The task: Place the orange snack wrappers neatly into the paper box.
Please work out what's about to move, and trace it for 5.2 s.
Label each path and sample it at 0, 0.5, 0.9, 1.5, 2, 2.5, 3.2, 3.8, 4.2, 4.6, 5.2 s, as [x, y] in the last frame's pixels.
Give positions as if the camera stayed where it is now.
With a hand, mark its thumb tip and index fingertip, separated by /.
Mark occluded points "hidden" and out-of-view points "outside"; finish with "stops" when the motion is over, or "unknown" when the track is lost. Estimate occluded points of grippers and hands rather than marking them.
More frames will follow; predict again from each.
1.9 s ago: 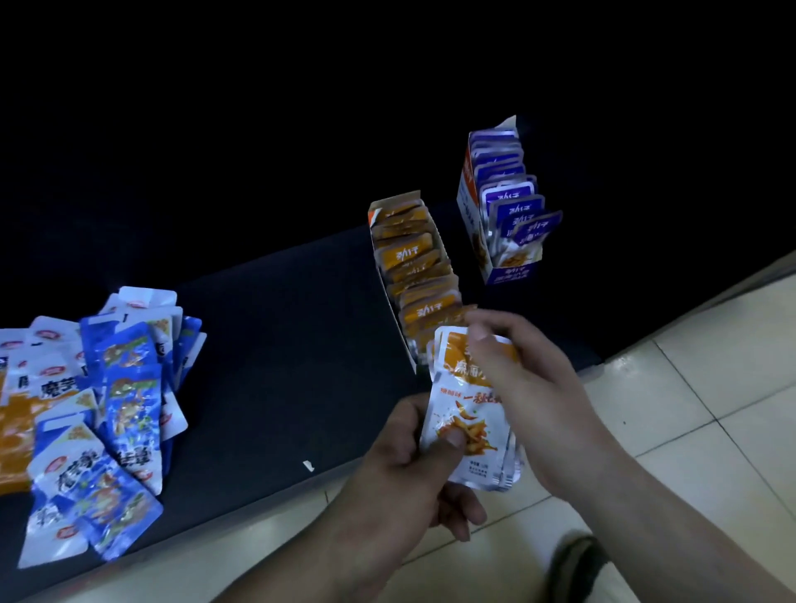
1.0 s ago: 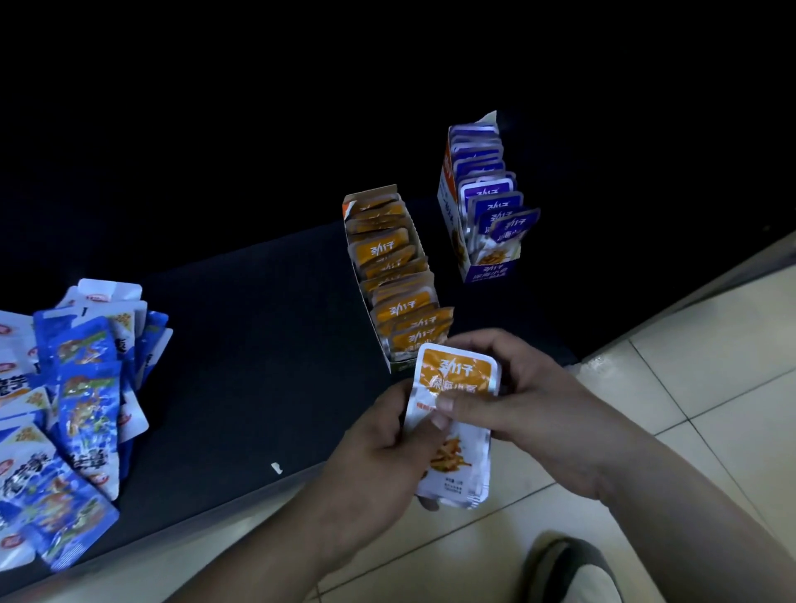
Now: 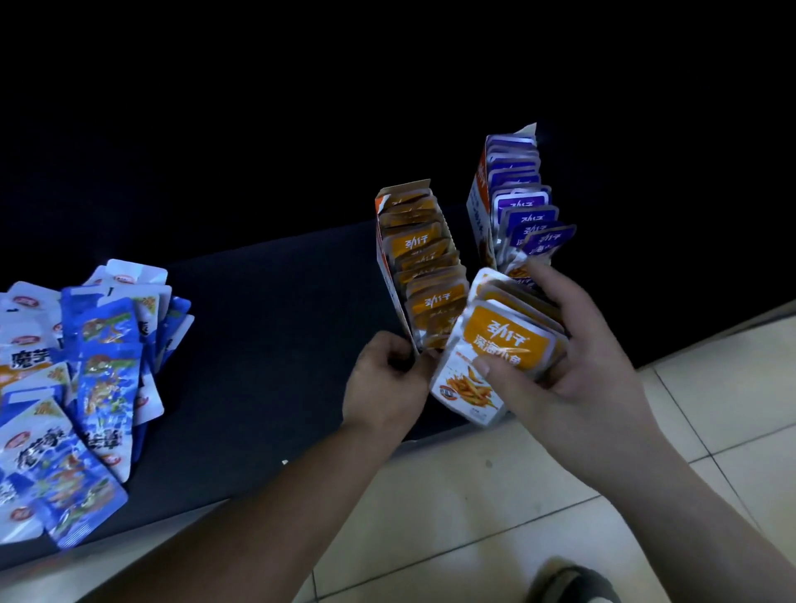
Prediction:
stack of orange and white fish snack packets: [495, 348] [421, 336] [448, 313] [452, 381] [444, 345] [414, 328] [405, 336] [417, 317] [416, 306] [412, 307] [415, 313]
paper box of orange fish snack packets: [420, 264] [412, 276] [403, 294] [419, 294] [423, 271] [408, 260] [389, 268] [409, 263] [410, 258] [405, 259] [405, 262]
left hand: [436, 351]/[416, 361] [395, 406]/[382, 412] [396, 399]/[375, 397] [395, 392]/[389, 396] [431, 392]/[401, 322] [421, 373]/[384, 352] [394, 385]/[357, 329] [403, 363]/[376, 323] [396, 353]/[382, 331] [396, 358]/[375, 299] [389, 353]/[367, 301]
right hand: [478, 366]/[523, 262] [421, 335]/[443, 239] [443, 324]/[481, 228] [446, 403]/[471, 325] [432, 380]/[457, 313] [415, 371]/[432, 306] [410, 362]/[433, 306] [408, 360]/[426, 304] [417, 345]/[430, 296] [411, 348]/[424, 311] [396, 357]/[398, 326]

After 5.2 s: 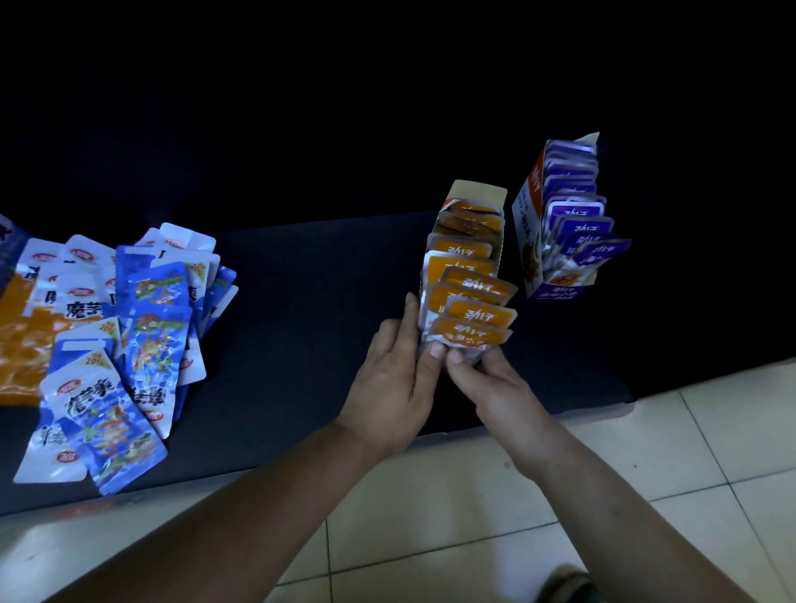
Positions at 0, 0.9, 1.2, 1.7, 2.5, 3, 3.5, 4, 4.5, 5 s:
stack of orange and white fish snack packets: [466, 308] [462, 310] [460, 310] [466, 308] [466, 318] [464, 322] [466, 321] [464, 318] [467, 320] [483, 287]
paper box of orange fish snack packets: [465, 257] [464, 261] [464, 261] [466, 260] [466, 261] [466, 264] [467, 264] [467, 265] [466, 265] [467, 239]
left hand: [439, 345]/[416, 291] [439, 354]/[424, 307] [445, 353]/[410, 285] [454, 361]/[416, 265] [454, 358]/[443, 274] [460, 359]/[444, 327] [455, 361]/[439, 301] [454, 343]/[449, 292] [446, 398]/[406, 311] [467, 329]/[467, 292]
right hand: [446, 349]/[447, 319] [471, 327]/[499, 276] [468, 337]/[519, 270] [470, 343]/[484, 281] [493, 296]/[490, 285] [492, 302]/[483, 303] [493, 310]/[489, 267] [477, 343]/[459, 308] [471, 391]/[517, 304] [498, 320]/[495, 311]

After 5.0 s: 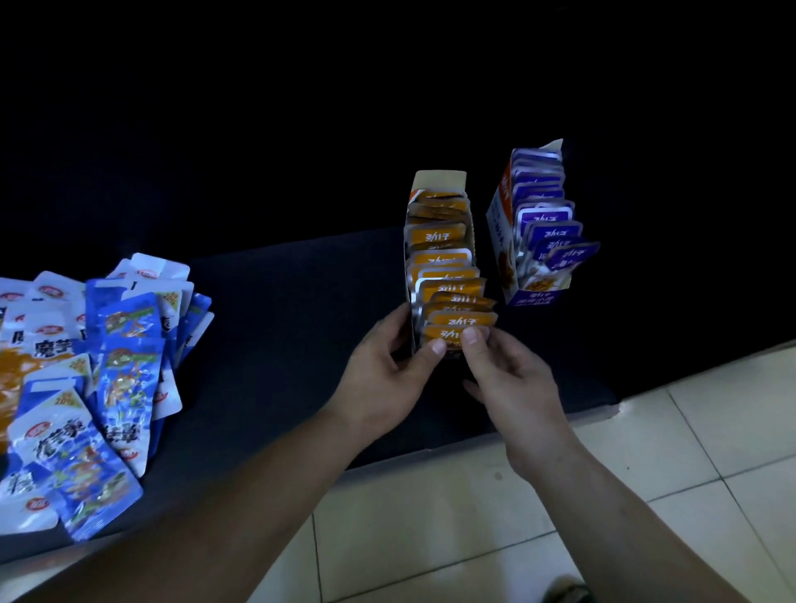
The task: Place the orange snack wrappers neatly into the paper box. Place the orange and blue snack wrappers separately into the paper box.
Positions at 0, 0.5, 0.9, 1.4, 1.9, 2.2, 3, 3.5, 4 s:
stack of orange and white fish snack packets: [451, 300] [485, 260] [454, 273] [454, 273] hidden hidden hidden hidden hidden
paper box of orange fish snack packets: [440, 251] [456, 223] [479, 233] stops
pile of blue konjac snack packets: [117, 392] [117, 392] [117, 392] [117, 392] [77, 372] [139, 355] [155, 336] [187, 319] [172, 325]
bunch of orange konjac snack packets: [25, 366] [25, 366] [25, 366] [25, 366] [25, 366] [25, 366] [58, 369] [77, 415] [0, 423]
left hand: [442, 342]/[440, 305] [464, 301]/[442, 277] [332, 387]/[326, 362] outside outside/[3, 482] [29, 476]/[37, 447] [18, 373]/outside [29, 431]/[10, 411] outside
right hand: [470, 331]/[469, 322] [521, 306]/[509, 303] [372, 350]/[354, 368] outside outside/[18, 362] [83, 433]/[97, 348] [54, 399]/[67, 333] [100, 393]/[125, 344] [7, 401]/[80, 347]

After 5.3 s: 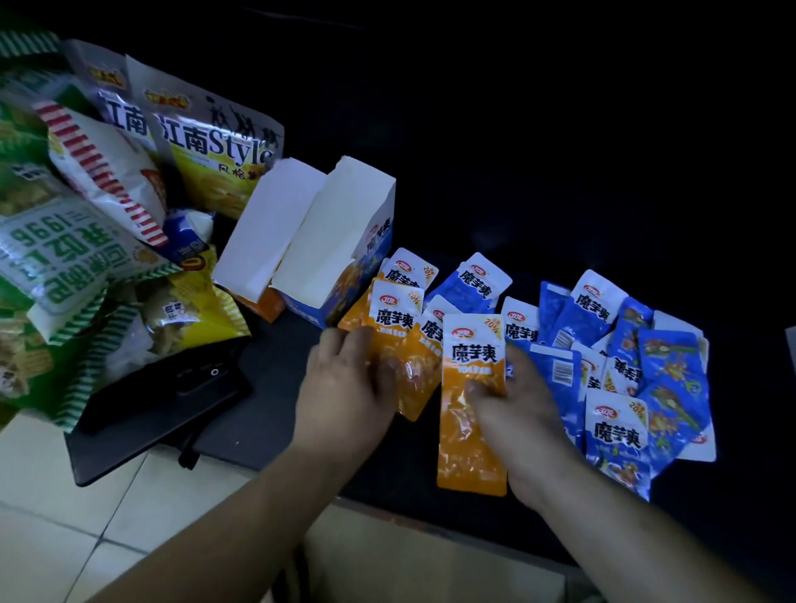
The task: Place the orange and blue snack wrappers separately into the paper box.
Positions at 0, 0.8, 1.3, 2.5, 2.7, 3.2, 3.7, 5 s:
bunch of orange konjac snack packets: [454, 388] [428, 382] [435, 378] [437, 392] [429, 388] [402, 348] [349, 373] [378, 280]
left hand: [395, 357]/[382, 332] [378, 366]/[379, 328] [452, 400]/[416, 339] [414, 405]/[413, 377] [421, 385]/[401, 345] [404, 392]/[362, 313] [354, 397]/[331, 313] [329, 322]/[325, 308]
right hand: [469, 378]/[494, 334] [443, 368]/[489, 317] [446, 385]/[480, 313] [453, 379]/[484, 307] [451, 364]/[473, 309] [408, 345]/[450, 286] [349, 337]/[350, 265] [387, 276]/[419, 190]

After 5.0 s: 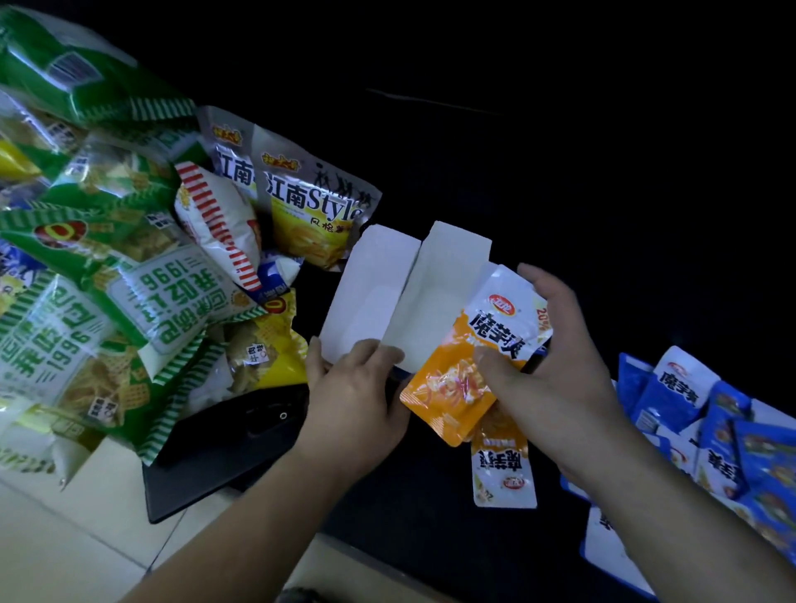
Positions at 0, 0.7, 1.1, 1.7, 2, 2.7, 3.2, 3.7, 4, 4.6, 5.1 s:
pile of blue konjac snack packets: [703, 441] [703, 441] [703, 441] [703, 441] [703, 441] [703, 441] [703, 441] [742, 481] [754, 492] stops
bunch of orange konjac snack packets: [475, 354] [448, 270] [408, 268] [409, 289] stops
bunch of orange konjac snack packets: [501, 458] [501, 458] [501, 458] [501, 458] [501, 458] [501, 458] [558, 440] [535, 439] [578, 459] [608, 496] [566, 509]
left hand: [406, 381]/[399, 363] [406, 378]/[369, 305] [400, 401]/[346, 311] [397, 394]/[349, 322] [410, 389]/[351, 321] [427, 414]/[408, 359] [541, 466]/[504, 390] [483, 448]/[483, 461] [527, 470]/[525, 464] [479, 475]/[483, 480] [492, 472]/[472, 411]
right hand: [481, 348]/[523, 267] [444, 281]/[483, 187] [418, 285]/[434, 204] [444, 301]/[479, 240] [425, 336]/[467, 267] [558, 377]/[560, 346] [588, 452]/[601, 396] [584, 458]/[599, 400] [588, 397]/[582, 372] [601, 448]/[625, 385] [580, 449]/[596, 386]

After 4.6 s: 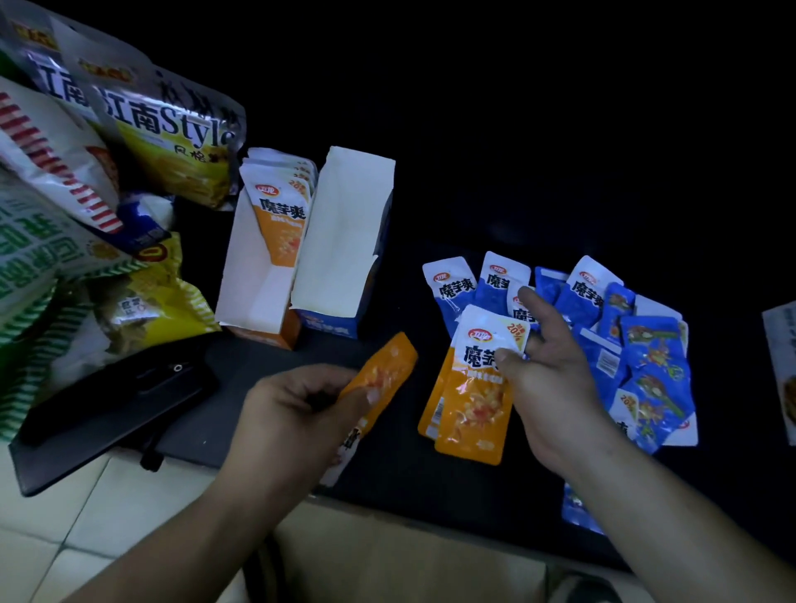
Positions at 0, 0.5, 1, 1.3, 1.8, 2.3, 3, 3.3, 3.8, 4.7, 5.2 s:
bunch of orange konjac snack packets: [473, 385] [424, 401] [453, 412] [468, 417] [475, 410] [447, 406] [456, 389] [451, 393] [411, 359] [289, 295] [228, 196]
left hand: [373, 392]/[373, 395] [385, 387]/[368, 333] [414, 402]/[372, 334] [432, 427]/[443, 423] [437, 388]/[438, 373] [405, 403]/[398, 410] [471, 432]/[444, 375] [466, 401]/[444, 349] [394, 387]/[387, 305] [279, 346]/[266, 307] [200, 269]/[194, 225]
right hand: [496, 353]/[516, 292] [467, 353]/[481, 291] [498, 398]/[493, 320] [484, 353]/[507, 292] [464, 429]/[498, 350] [464, 384]/[475, 344] [473, 396]/[479, 349] [461, 388]/[486, 335] [413, 365]/[460, 258] [301, 280]/[322, 208] [255, 198]/[249, 100]

